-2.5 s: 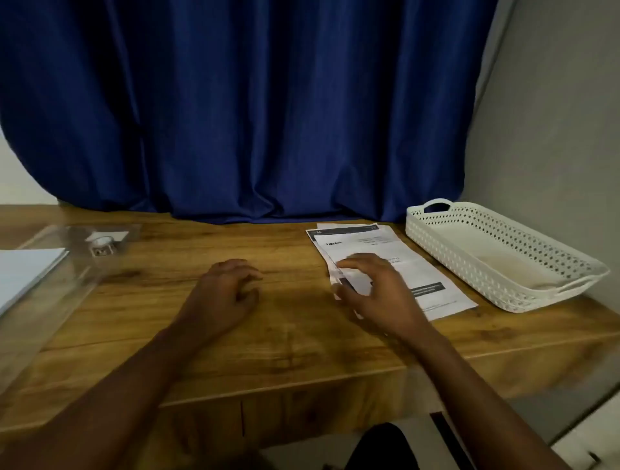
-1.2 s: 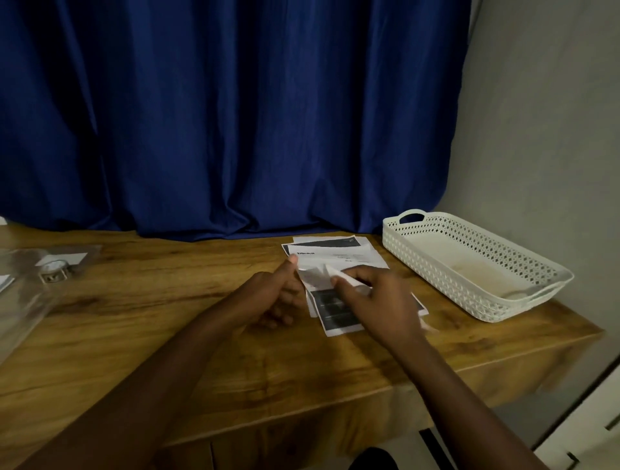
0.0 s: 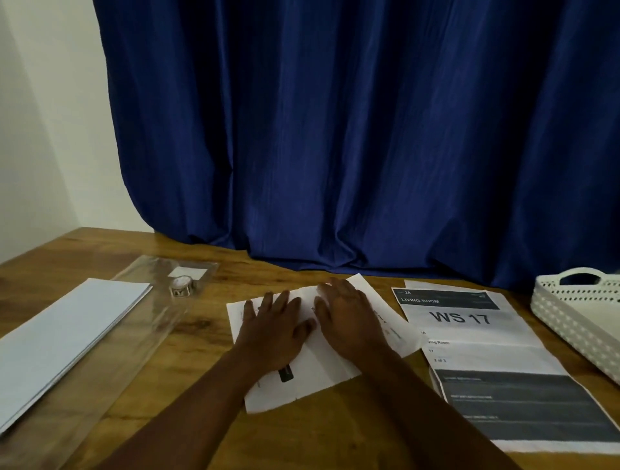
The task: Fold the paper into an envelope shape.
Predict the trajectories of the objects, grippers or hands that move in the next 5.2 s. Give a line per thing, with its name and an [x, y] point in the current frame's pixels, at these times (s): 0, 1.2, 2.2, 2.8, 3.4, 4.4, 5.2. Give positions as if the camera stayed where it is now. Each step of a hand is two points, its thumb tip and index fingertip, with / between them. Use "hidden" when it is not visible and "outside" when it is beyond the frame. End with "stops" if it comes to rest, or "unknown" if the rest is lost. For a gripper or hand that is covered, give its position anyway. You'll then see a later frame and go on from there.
white printed paper sheet: [318, 351] [319, 342] [324, 332] [273, 349] [299, 356] [320, 329] [319, 332]
left hand: [309, 321]/[299, 295] [309, 328]/[300, 296] [310, 328]/[307, 300] [256, 278]/[260, 265] [307, 331]/[295, 296] [301, 319]/[304, 286] [306, 333]/[310, 296]
right hand: [315, 298]/[320, 279] [325, 308]/[338, 287] [379, 279]/[368, 281] [293, 340]/[280, 336] [328, 317]/[338, 305] [335, 310]/[333, 307] [319, 338]/[325, 299]

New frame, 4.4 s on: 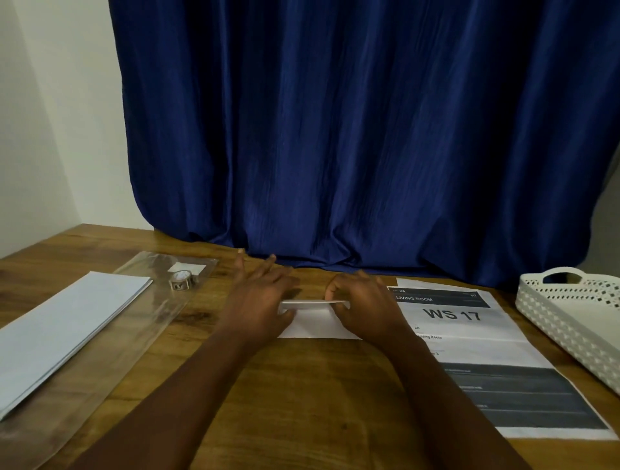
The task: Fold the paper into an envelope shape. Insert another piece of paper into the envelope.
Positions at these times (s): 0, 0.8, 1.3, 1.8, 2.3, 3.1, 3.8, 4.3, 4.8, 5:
white printed paper sheet: [314, 320] [313, 323] [308, 318] [299, 320] [300, 322] [333, 311] [336, 318] stops
long white envelope: [56, 331] [56, 331] [56, 331] [56, 331] [56, 331] [56, 331] [63, 338] [37, 349] [48, 323] [67, 211]
left hand: [296, 312]/[300, 280] [300, 325]/[305, 291] [283, 297]/[284, 269] [287, 311]/[277, 285] [290, 320]/[284, 306] [283, 311]/[279, 293] [119, 314]/[80, 295] [75, 310]/[44, 333] [82, 283]/[48, 298] [67, 178]/[58, 194]
right hand: [329, 303]/[327, 300] [313, 330]/[319, 294] [338, 289]/[334, 268] [304, 310]/[319, 288] [316, 314]/[321, 293] [333, 300]/[333, 295] [328, 299]/[333, 293] [329, 301]/[331, 292] [329, 299]/[331, 291] [330, 298]/[333, 280]

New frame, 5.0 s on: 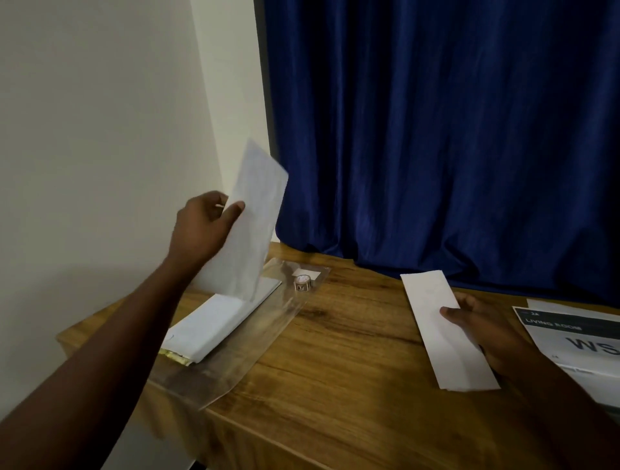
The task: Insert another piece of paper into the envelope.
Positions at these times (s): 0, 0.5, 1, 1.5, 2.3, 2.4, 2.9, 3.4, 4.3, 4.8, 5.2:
white printed paper sheet: [446, 331] [433, 336] [458, 313] [431, 285] [433, 274] [430, 268] [429, 270] [452, 264] [452, 304] [449, 306] [451, 313]
long white envelope: [244, 225] [389, 227] [412, 259] [386, 269] [377, 261] [374, 258] [375, 266] [386, 270] [337, 263] [335, 262] [332, 260]
left hand: [242, 203]/[235, 214] [366, 234]/[368, 230] [408, 238]/[411, 265] [385, 244]/[417, 261] [387, 244]/[398, 258] [391, 240]/[392, 259] [386, 247]/[383, 262] [411, 250]/[390, 264] [350, 237]/[326, 263] [351, 237]/[318, 266] [351, 235]/[318, 261]
right hand: [440, 310]/[443, 293] [423, 299]/[422, 307] [430, 287]/[450, 301] [412, 302]/[414, 288] [407, 302]/[420, 274] [412, 294]/[420, 271] [409, 304]/[415, 277] [448, 288]/[447, 284] [444, 289]/[442, 269] [443, 290]/[438, 274] [446, 296]/[442, 284]

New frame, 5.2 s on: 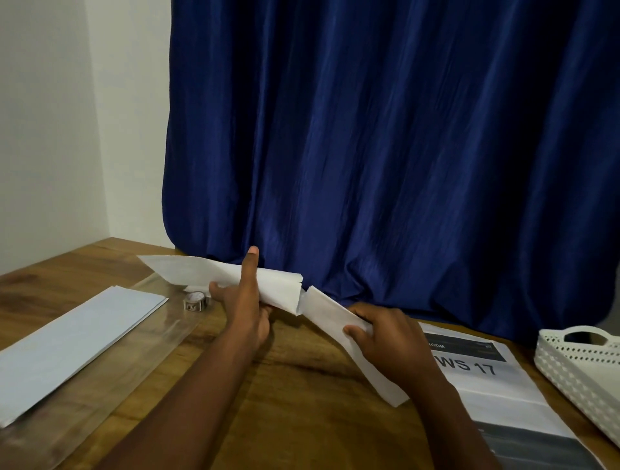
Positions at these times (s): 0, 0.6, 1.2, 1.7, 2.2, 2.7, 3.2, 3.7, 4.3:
white printed paper sheet: [349, 339] [338, 331] [334, 316] [322, 306] hidden hidden hidden hidden hidden
long white envelope: [232, 278] [267, 288] [260, 279] [277, 285] [302, 296] [298, 277] [332, 306] [317, 349] [310, 347]
left hand: [257, 252]/[216, 277] [302, 274]/[247, 279] [291, 263]/[255, 268] [281, 259]/[294, 269] [320, 281]/[333, 292] [309, 287]/[305, 269] [275, 269]/[261, 257] [332, 351]/[329, 325] [328, 352]/[322, 324]
right hand: [346, 322]/[343, 309] [327, 332]/[341, 308] [341, 322]/[342, 318] [325, 316]/[328, 307] [347, 341]/[362, 313] [358, 284]/[366, 279] [380, 310]/[394, 299] [361, 324]/[373, 308] [330, 346]/[341, 322]

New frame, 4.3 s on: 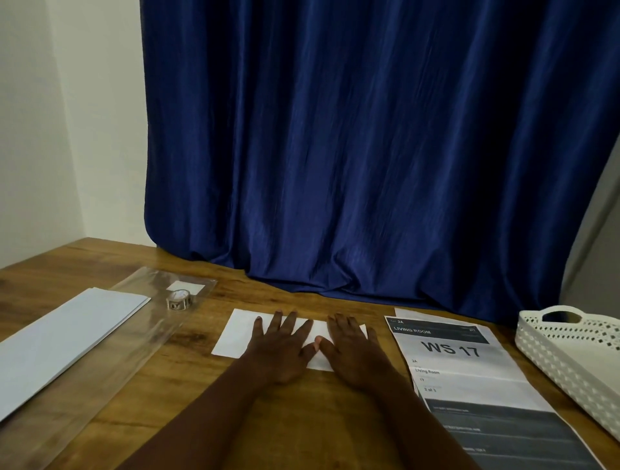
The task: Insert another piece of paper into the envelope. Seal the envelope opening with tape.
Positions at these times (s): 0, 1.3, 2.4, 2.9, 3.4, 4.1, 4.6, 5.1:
long white envelope: [298, 339] [313, 328] [288, 341] [286, 340] [298, 345] stops
small patterned tape roll: [178, 299] [178, 299] [178, 299] [234, 296] [291, 293] [320, 305] [280, 291] [206, 298]
left hand: [317, 344]/[310, 316] [287, 297]/[287, 281] [271, 305]/[258, 281] [193, 313]/[180, 279] [294, 302]/[284, 269] [318, 321]/[314, 287] [286, 297]/[278, 273] [212, 302]/[197, 286]
right hand: [318, 337]/[329, 313] [354, 309]/[358, 310] [315, 331]/[334, 310] [319, 321]/[333, 306] [326, 301]/[326, 286] [335, 305]/[330, 302] [344, 297]/[338, 296] [334, 309]/[331, 309]

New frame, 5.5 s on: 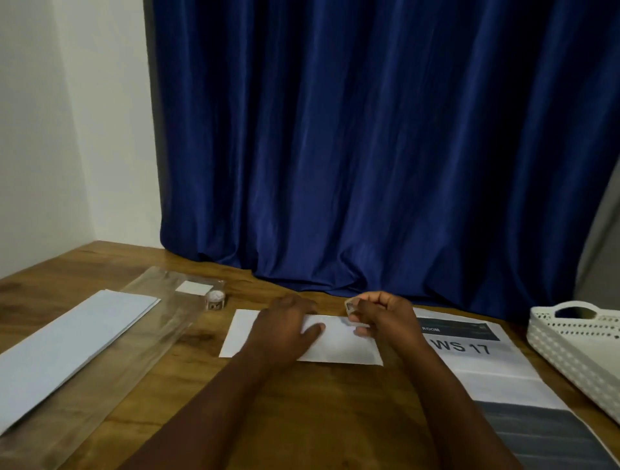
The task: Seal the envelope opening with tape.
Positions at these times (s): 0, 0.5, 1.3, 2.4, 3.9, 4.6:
long white envelope: [302, 337] [302, 337] [302, 337] [302, 337] [312, 356] [318, 363]
stamp-like piece of tape: [352, 307] [364, 332] [361, 342] [359, 346] [359, 345] hidden
left hand: [324, 322]/[317, 302] [352, 369]/[343, 348] [354, 368]/[360, 336] [356, 368]/[361, 343] [335, 354]/[325, 315] [342, 369]/[335, 301]
right hand: [354, 303]/[351, 303] [367, 324]/[363, 324] [360, 337]/[359, 339] [348, 336]/[364, 326] [371, 314]/[370, 329] [332, 335]/[343, 329]

